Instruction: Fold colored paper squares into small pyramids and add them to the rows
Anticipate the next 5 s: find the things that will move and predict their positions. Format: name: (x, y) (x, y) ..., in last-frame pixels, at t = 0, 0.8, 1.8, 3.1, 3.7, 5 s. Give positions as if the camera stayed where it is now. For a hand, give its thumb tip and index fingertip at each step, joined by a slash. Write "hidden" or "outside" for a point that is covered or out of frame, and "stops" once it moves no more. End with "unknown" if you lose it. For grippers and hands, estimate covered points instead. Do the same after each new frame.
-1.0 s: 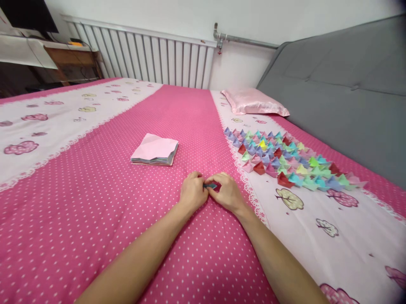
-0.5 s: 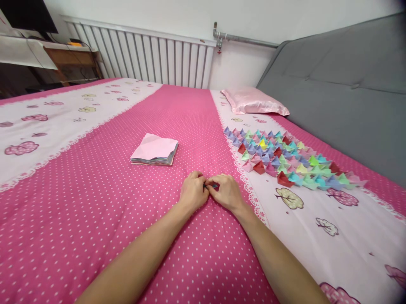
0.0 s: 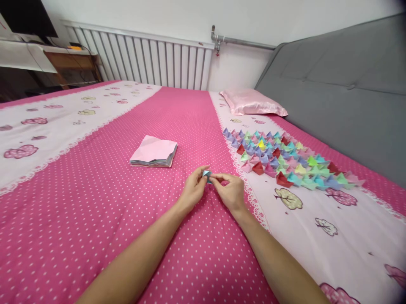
light blue paper pyramid: (207, 176) (210, 178) (207, 178) (208, 178) (202, 175) (269, 175)
left hand: (208, 176)/(210, 166) (213, 179)/(215, 170) (211, 177)/(214, 175) (214, 180)/(216, 177) (202, 173)/(206, 171) (204, 172)/(209, 173)
right hand: (212, 178)/(209, 175) (213, 181)/(214, 187) (210, 181)/(210, 184) (213, 183)/(213, 188) (209, 186)/(209, 180) (279, 179)/(273, 177)

